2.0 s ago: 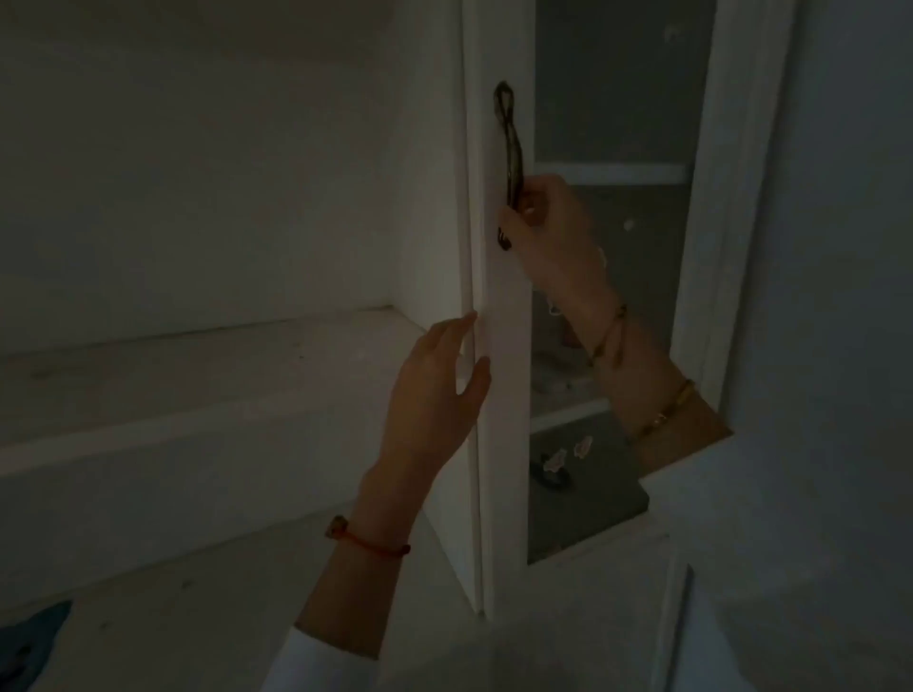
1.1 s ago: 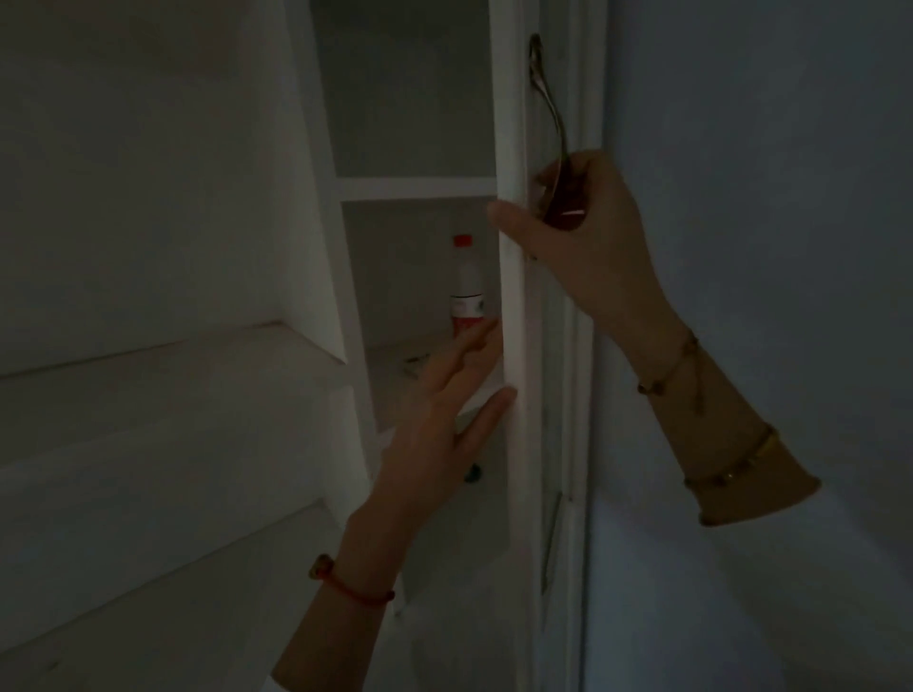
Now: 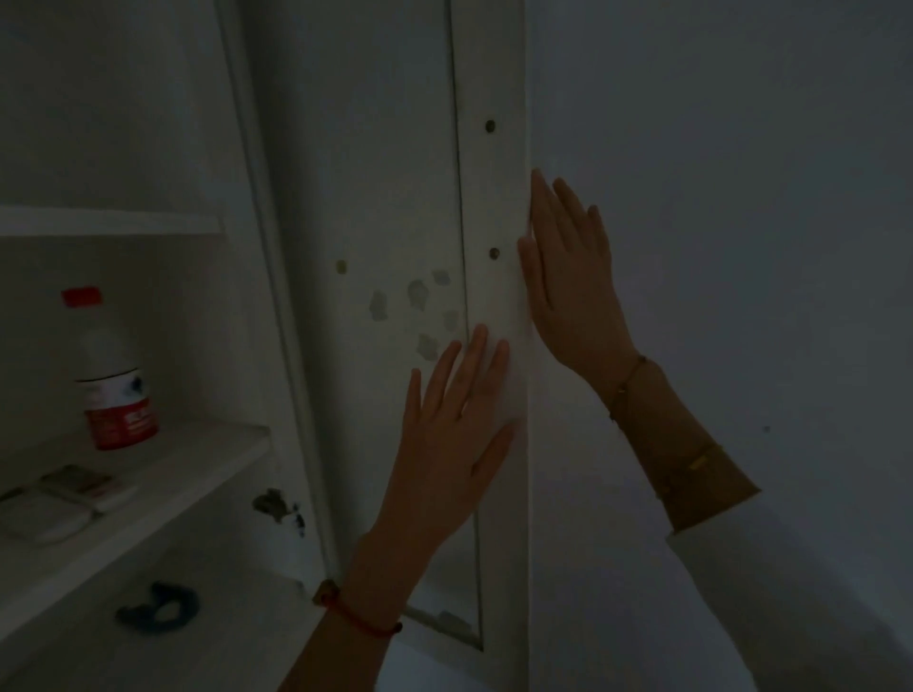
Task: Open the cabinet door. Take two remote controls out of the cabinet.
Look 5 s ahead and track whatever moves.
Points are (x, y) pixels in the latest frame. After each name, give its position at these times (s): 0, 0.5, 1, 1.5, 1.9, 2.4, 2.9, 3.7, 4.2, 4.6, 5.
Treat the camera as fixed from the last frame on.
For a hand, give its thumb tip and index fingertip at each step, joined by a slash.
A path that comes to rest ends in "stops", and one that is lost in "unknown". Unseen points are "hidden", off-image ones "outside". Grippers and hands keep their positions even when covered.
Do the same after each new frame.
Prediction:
white glass-paneled cabinet door: (397, 271) (411, 270) (419, 303) (419, 303) (419, 303) (419, 303) (419, 303) (419, 303) (419, 303) (419, 303) hidden
white remote with display screen: (40, 515) (40, 515) (40, 515) (40, 515) (40, 515) (40, 515) (40, 503) (44, 533) outside outside hidden
white remote with many buttons: (88, 488) (88, 488) (88, 488) (88, 488) (88, 488) (88, 488) (80, 480) (111, 481) (160, 681) outside outside
left hand: (511, 420)/(496, 348) (519, 399)/(507, 338) (493, 408)/(474, 345) (326, 483)/(283, 420) (134, 535)/(57, 494) (42, 487)/outside (55, 488)/(15, 544) (68, 537)/(37, 549) outside outside unknown
right hand: (532, 236)/(542, 181) (538, 237)/(544, 190) (523, 262)/(515, 206) (339, 362)/(319, 313) (170, 430)/(146, 400) (90, 454)/(117, 468) (66, 476)/(121, 478) (113, 482)/(110, 490) outside/(175, 680) outside outside

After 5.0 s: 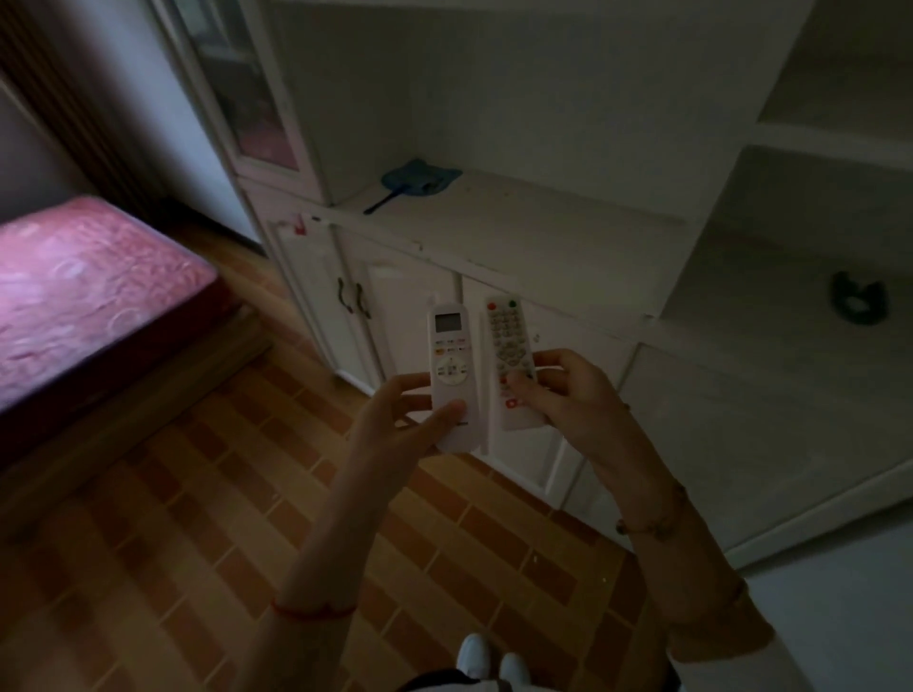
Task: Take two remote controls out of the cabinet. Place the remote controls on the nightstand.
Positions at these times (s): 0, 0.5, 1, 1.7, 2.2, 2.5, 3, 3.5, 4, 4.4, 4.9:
white remote with display screen: (452, 375) (343, 409) (175, 471) outside outside outside outside outside outside outside outside
white remote with many buttons: (512, 362) (405, 379) (241, 419) outside outside outside outside outside outside outside outside
left hand: (460, 402)/(445, 378) (357, 437)/(341, 416) (195, 488)/(165, 478) outside outside outside outside outside outside outside outside
right hand: (508, 373)/(519, 363) (401, 392)/(411, 378) (240, 433)/(251, 414) outside outside outside outside outside outside outside outside

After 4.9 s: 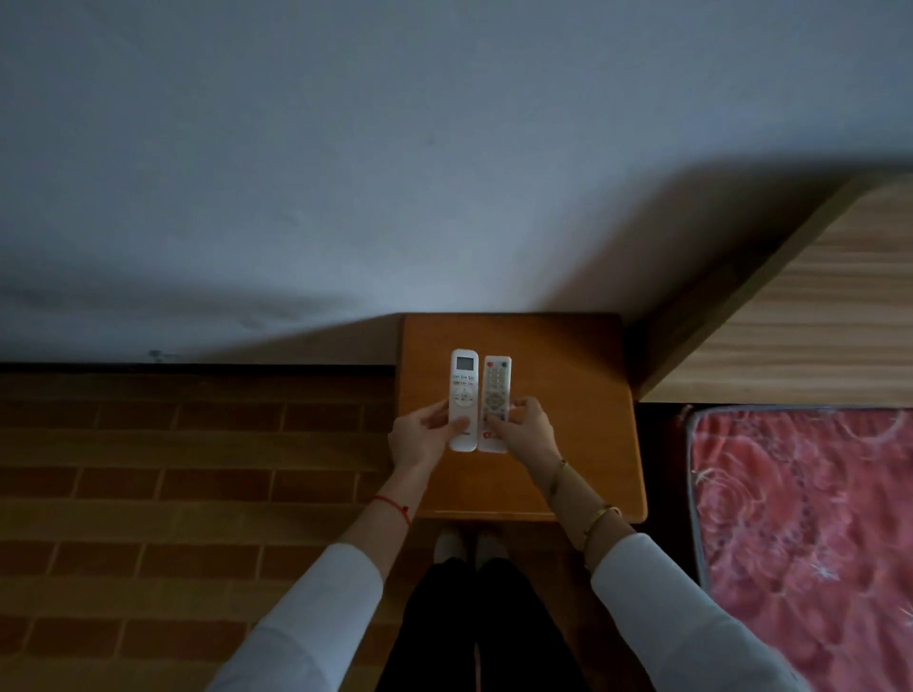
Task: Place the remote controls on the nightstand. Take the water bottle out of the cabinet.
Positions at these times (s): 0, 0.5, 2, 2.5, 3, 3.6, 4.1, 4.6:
white remote with display screen: (464, 399) (460, 419) (463, 422) (463, 422) (463, 422) hidden hidden hidden
white remote with many buttons: (495, 404) (483, 417) (486, 423) (486, 423) (486, 423) hidden hidden hidden
left hand: (468, 424)/(450, 403) (464, 438)/(450, 417) (388, 427)/(381, 387) (272, 555)/(262, 475) outside unknown
right hand: (488, 419)/(508, 405) (480, 429)/(496, 418) (508, 406)/(520, 364) (482, 489)/(486, 405) (156, 687)/(153, 553) unknown

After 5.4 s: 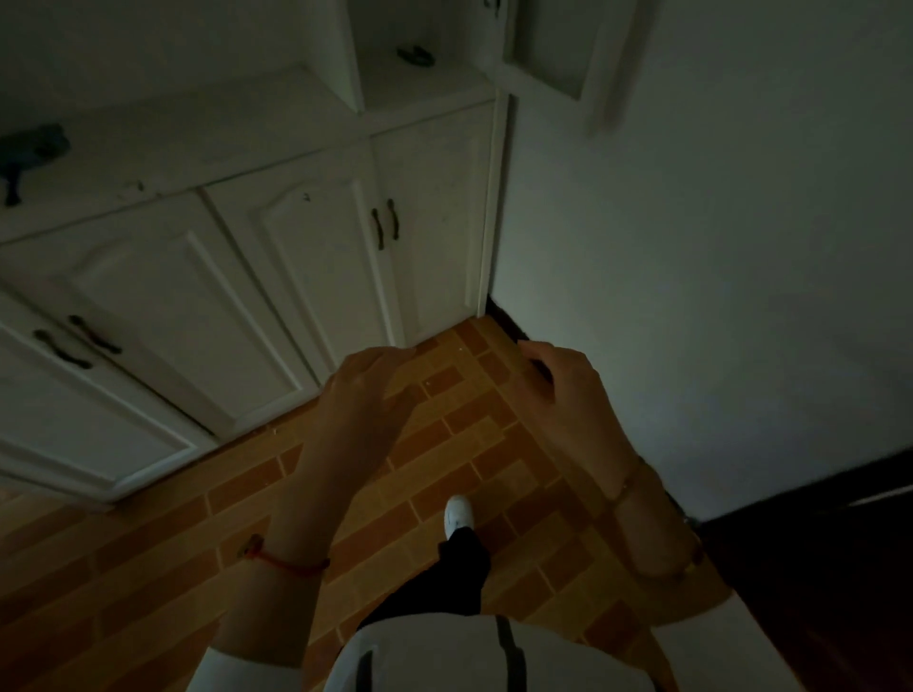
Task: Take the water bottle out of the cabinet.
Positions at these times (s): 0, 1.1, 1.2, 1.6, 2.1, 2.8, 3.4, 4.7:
water bottle with red cap: hidden outside outside outside outside outside outside (356, 48)
left hand: (410, 389)/(413, 353) (445, 81)/(439, 62) (447, 66)/(440, 48) outside outside outside outside (388, 118)/(360, 115)
right hand: (510, 373)/(515, 337) (491, 78)/(490, 64) (489, 61)/(487, 48) outside outside outside outside (373, 1)/outside

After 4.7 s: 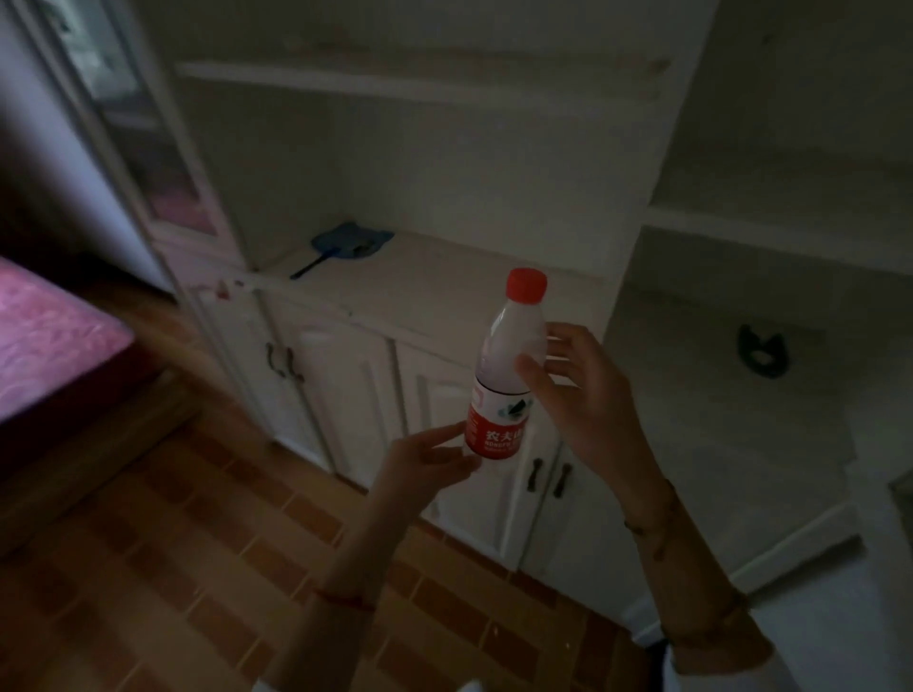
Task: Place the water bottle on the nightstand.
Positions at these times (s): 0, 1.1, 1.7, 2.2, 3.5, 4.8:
water bottle with red cap: (508, 371) outside outside outside hidden outside
left hand: (473, 473)/(464, 431) outside outside outside unknown
right hand: (518, 361)/(534, 331) outside outside unknown

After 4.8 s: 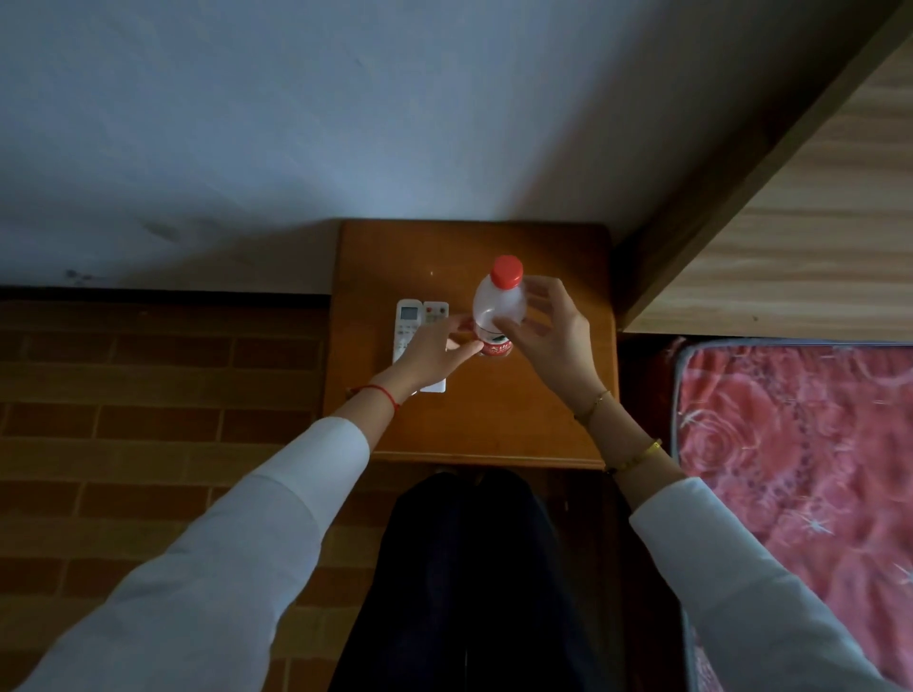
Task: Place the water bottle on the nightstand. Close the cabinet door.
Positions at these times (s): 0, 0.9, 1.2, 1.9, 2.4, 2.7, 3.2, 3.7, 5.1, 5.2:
water bottle with red cap: (498, 310) (504, 335) (504, 335) (504, 335) (504, 335) hidden hidden hidden hidden hidden
left hand: (483, 344)/(481, 330) (397, 301)/(395, 251) (241, 223)/(245, 126) unknown
right hand: (494, 320)/(521, 282) (564, 267)/(591, 208) (619, 131)/(641, 13) unknown

